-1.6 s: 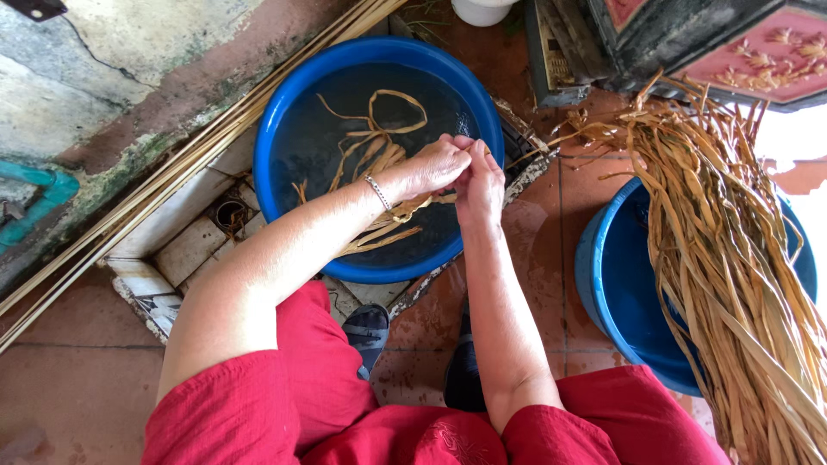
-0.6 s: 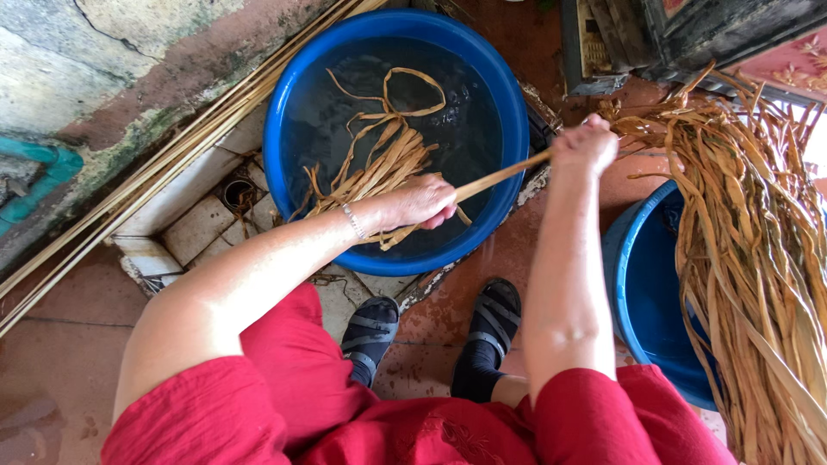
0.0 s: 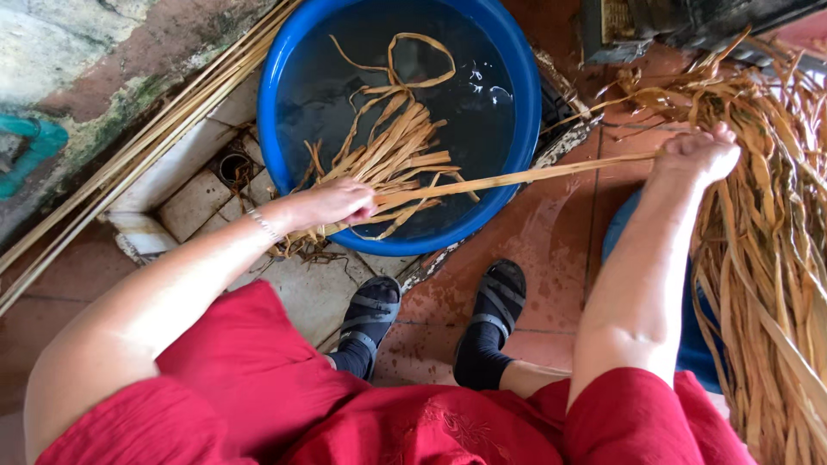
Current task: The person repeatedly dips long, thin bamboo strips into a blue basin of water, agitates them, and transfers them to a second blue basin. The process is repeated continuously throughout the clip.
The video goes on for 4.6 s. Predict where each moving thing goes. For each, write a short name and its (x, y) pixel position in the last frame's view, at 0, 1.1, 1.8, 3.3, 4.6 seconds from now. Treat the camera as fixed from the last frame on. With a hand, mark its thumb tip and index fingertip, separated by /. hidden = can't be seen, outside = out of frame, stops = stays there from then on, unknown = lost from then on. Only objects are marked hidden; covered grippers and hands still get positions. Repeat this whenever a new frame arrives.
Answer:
small bunch of wet bamboo strips: (498, 181) (425, 176) (464, 173) (487, 163) (416, 196)
left hand: (372, 194)/(358, 214) (412, 167)/(406, 145) (457, 174)/(448, 200) (344, 201)/(346, 195) (412, 218)/(413, 222)
right hand: (713, 113)/(713, 128) (448, 155)/(470, 131) (508, 139)/(500, 149) (575, 114)/(590, 103) (436, 159)/(425, 161)

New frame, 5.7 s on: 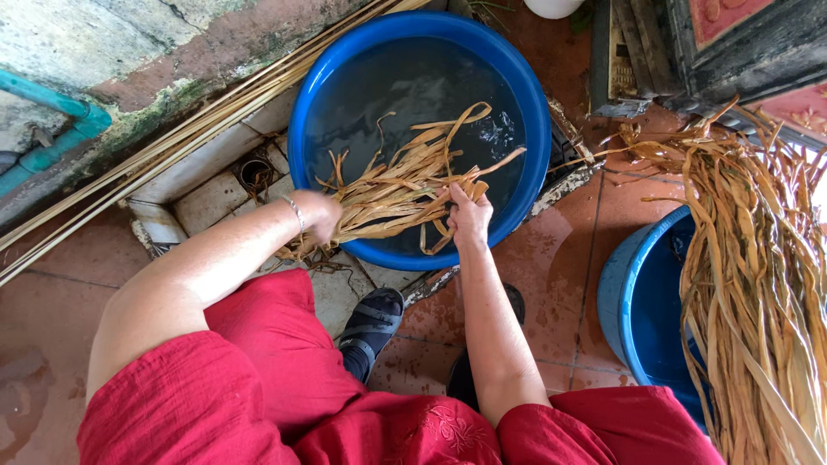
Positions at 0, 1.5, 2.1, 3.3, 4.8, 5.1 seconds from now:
small bunch of wet bamboo strips: (433, 200) (470, 204) (489, 218) (421, 202) (434, 210) (438, 214)
left hand: (324, 237)/(320, 237) (458, 203)/(446, 221) (417, 232)/(400, 235) (412, 188)/(410, 197) (446, 184)/(454, 188) (455, 188)/(457, 198)
right hand: (455, 182)/(455, 185) (531, 174)/(521, 179) (611, 192)/(612, 201) (439, 173)/(441, 160) (457, 173)/(443, 170) (467, 170)/(451, 173)

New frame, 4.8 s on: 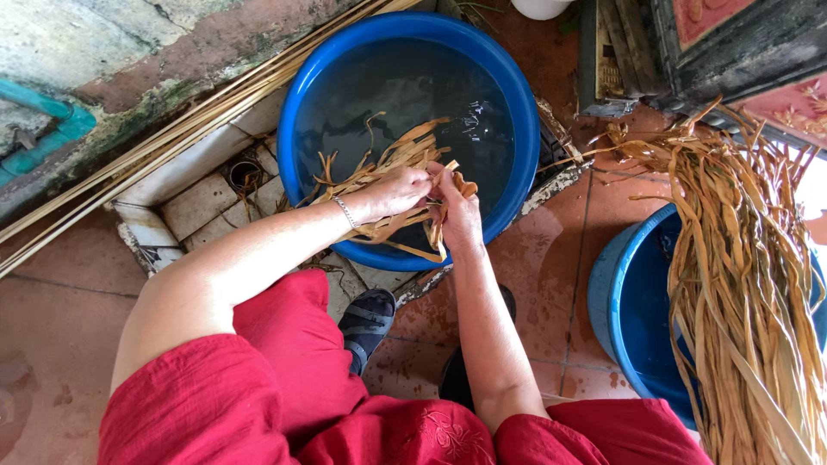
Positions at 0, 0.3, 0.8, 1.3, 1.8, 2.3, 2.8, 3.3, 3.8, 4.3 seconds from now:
small bunch of wet bamboo strips: (424, 211) (428, 214) (466, 209) (481, 226) (464, 216) (424, 215) (427, 228) (426, 225) (414, 210) (449, 208)
left hand: (435, 184)/(443, 188) (445, 188)/(447, 198) (438, 212)/(424, 227) (381, 236)/(361, 244) (361, 210)/(372, 206) (375, 215)/(373, 215) (389, 229)/(397, 237) (405, 221)/(402, 215) (429, 170)/(427, 170) (375, 144)/(371, 148)
right hand: (446, 173)/(432, 170) (456, 170)/(440, 173) (553, 168)/(554, 177) (626, 202)/(625, 207) (520, 167)/(509, 172) (446, 171)/(439, 187) (449, 192)/(451, 204) (437, 199)/(440, 196) (441, 195)/(427, 197) (527, 174)/(503, 185)

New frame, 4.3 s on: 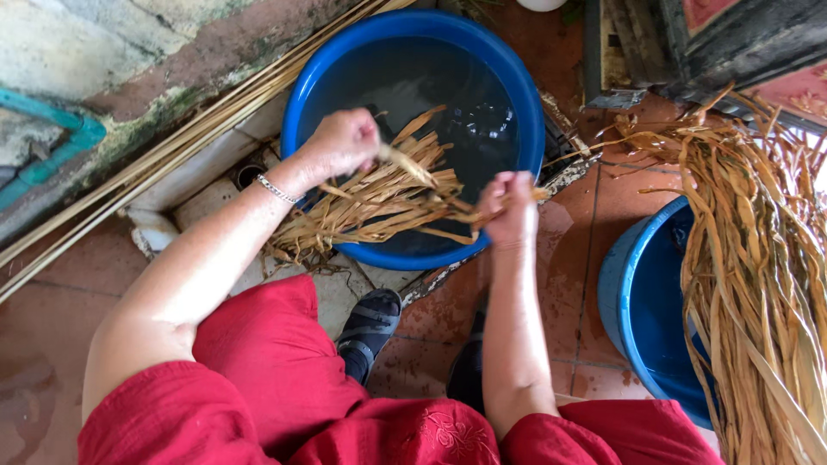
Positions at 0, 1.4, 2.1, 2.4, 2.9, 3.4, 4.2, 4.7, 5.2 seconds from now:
small bunch of wet bamboo strips: (452, 207) (436, 216) (433, 220) (431, 218) (472, 207) (480, 202) (494, 222) (484, 217) (446, 222)
left hand: (375, 145)/(372, 148) (441, 181)/(435, 181) (446, 171)/(442, 178) (453, 177)/(455, 188) (459, 205)/(442, 224) (433, 212)/(422, 231) (343, 269)/(338, 271) (389, 232)/(400, 219) (404, 220)/(418, 211)
right hand: (532, 169)/(506, 182) (461, 171)/(466, 170) (459, 166)/(456, 160) (464, 163)/(440, 161) (548, 152)/(543, 166) (581, 150)/(583, 147) (590, 149)/(582, 159) (468, 179)/(464, 183) (474, 168)/(457, 176)

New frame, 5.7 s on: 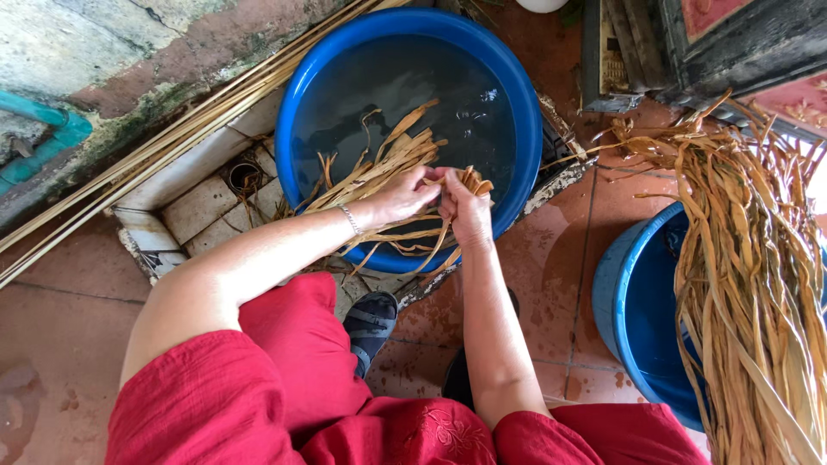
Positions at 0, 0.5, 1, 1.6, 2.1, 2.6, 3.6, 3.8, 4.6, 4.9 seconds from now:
small bunch of wet bamboo strips: (433, 217) (431, 224) (480, 213) (500, 215) (445, 220) (435, 229) (440, 219) (443, 218) (515, 215) (515, 217)
left hand: (436, 190)/(436, 185) (447, 191)/(440, 215) (440, 216)/(428, 237) (378, 242)/(366, 253) (363, 213)/(371, 204) (392, 218)/(402, 210) (455, 185)/(452, 195) (458, 192)/(445, 208) (398, 236)/(379, 236) (356, 250)/(345, 257)
right hand: (453, 170)/(442, 172) (475, 169)/(465, 177) (558, 172)/(555, 170) (642, 183)/(627, 183) (471, 172)/(471, 173) (457, 189)/(445, 188) (468, 173)/(452, 167) (483, 171)/(470, 172) (656, 180)/(658, 191) (650, 170)/(646, 173)

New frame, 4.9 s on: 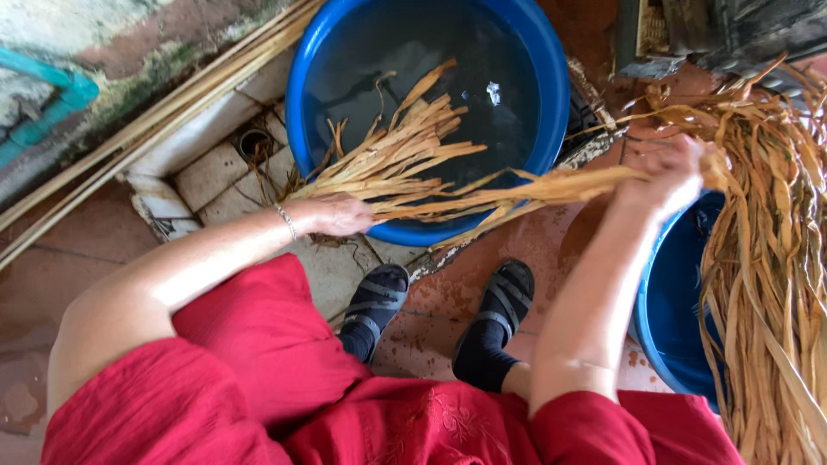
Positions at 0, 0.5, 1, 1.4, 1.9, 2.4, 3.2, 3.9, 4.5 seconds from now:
small bunch of wet bamboo strips: (536, 191) (496, 189) (463, 195) (466, 198) (462, 199) (446, 197) (445, 188) (441, 193) (468, 166)
left hand: (368, 222)/(357, 229) (364, 215)/(377, 203) (408, 154)/(414, 148) (373, 214)/(379, 197) (355, 215)/(368, 202) (425, 161)/(426, 158) (438, 167)/(433, 166) (455, 155)/(455, 167) (478, 150)/(466, 178)
right hand: (686, 142)/(682, 145) (586, 148)/(574, 143) (513, 147)/(501, 150) (517, 155)/(504, 155) (503, 158)/(495, 157) (469, 154)/(454, 153) (470, 142)/(471, 139) (464, 139)/(462, 136) (523, 117)/(510, 123)

